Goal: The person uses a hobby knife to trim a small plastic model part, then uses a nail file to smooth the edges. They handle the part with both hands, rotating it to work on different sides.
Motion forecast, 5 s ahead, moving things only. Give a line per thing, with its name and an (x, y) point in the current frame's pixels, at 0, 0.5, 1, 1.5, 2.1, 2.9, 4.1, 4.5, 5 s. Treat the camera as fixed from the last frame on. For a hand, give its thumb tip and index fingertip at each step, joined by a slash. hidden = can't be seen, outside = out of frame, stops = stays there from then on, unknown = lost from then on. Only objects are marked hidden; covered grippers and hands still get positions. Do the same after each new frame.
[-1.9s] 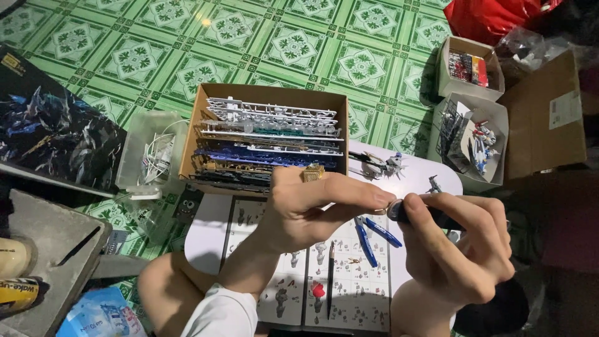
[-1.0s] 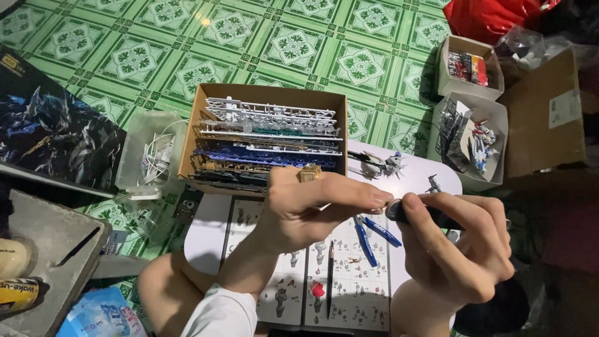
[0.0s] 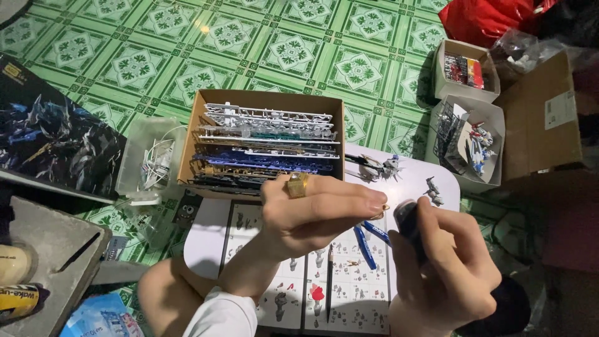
small gold plastic model part: (385, 208) (386, 202) (386, 200) (387, 199) (385, 199) (401, 216) (399, 219) (366, 203) (358, 200)
thin dark gray nail file: (415, 234) (408, 227) (406, 228) (407, 224) (404, 225) (448, 229) (475, 219) (405, 250) (362, 269)
thick dark gray buffing file: hidden hidden hidden hidden hidden hidden hidden (395, 230) (428, 258)
left hand: (362, 209)/(373, 210) (360, 209)/(373, 208) (364, 207)/(378, 205) (366, 207)/(382, 204) (369, 207)/(382, 204) (382, 219)/(397, 217) (388, 220)/(389, 224) (351, 216)/(353, 199) (339, 209)/(341, 211)
right hand: (394, 221)/(423, 204) (393, 215)/(416, 200) (393, 214)/(414, 200) (396, 212)/(416, 198) (396, 208)/(416, 195) (413, 222)/(412, 208) (443, 203)/(443, 190) (359, 244)/(361, 233) (431, 252)/(452, 249)

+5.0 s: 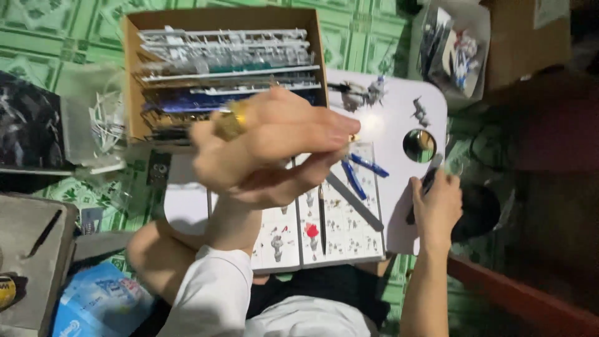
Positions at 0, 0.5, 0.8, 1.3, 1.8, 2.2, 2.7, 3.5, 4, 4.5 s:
small gold plastic model part: (354, 138) (366, 151) (371, 150) hidden hidden hidden hidden (395, 155) (405, 153) (399, 147)
thick dark gray buffing file: (424, 189) (433, 161) hidden hidden hidden hidden hidden hidden hidden hidden
left hand: (330, 153)/(333, 155) (346, 162)/(348, 154) (352, 146)/(358, 153) (336, 138)/(371, 134) (326, 143)/(366, 129) (338, 135)/(364, 124) (343, 133)/(365, 121) (388, 148)/(394, 145) (386, 167)/(402, 149) (401, 153)/(409, 132)
right hand: (418, 179)/(437, 173) (425, 161)/(437, 129) (422, 177)/(426, 161) (396, 154)/(391, 144) (389, 148)/(385, 141) (388, 144)/(384, 136) (386, 141)/(383, 133) (416, 164)/(386, 143) (417, 154)/(391, 149) (406, 148)/(401, 137)

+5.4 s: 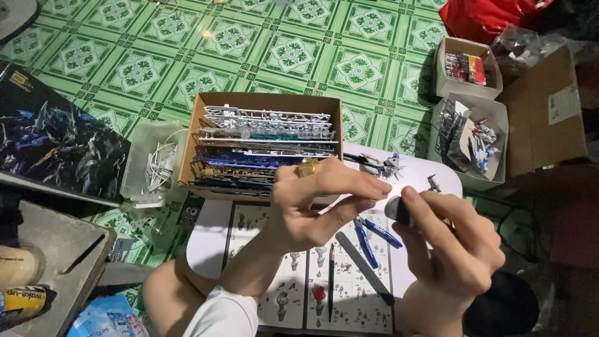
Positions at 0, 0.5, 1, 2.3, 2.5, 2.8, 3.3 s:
small gold plastic model part: (386, 196) (379, 195) (375, 184) (378, 175) stops
thick dark gray buffing file: (418, 225) (415, 223) (409, 212) stops
left hand: (367, 200)/(373, 196) (356, 198)/(376, 190) (365, 190)/(369, 180) (365, 182)/(373, 175) (364, 182)/(370, 175) (366, 191)/(372, 178) (366, 183)/(370, 175)
right hand: (400, 215)/(409, 194) (388, 209)/(390, 201) (385, 200)/(386, 188) (389, 194)/(390, 184) stops

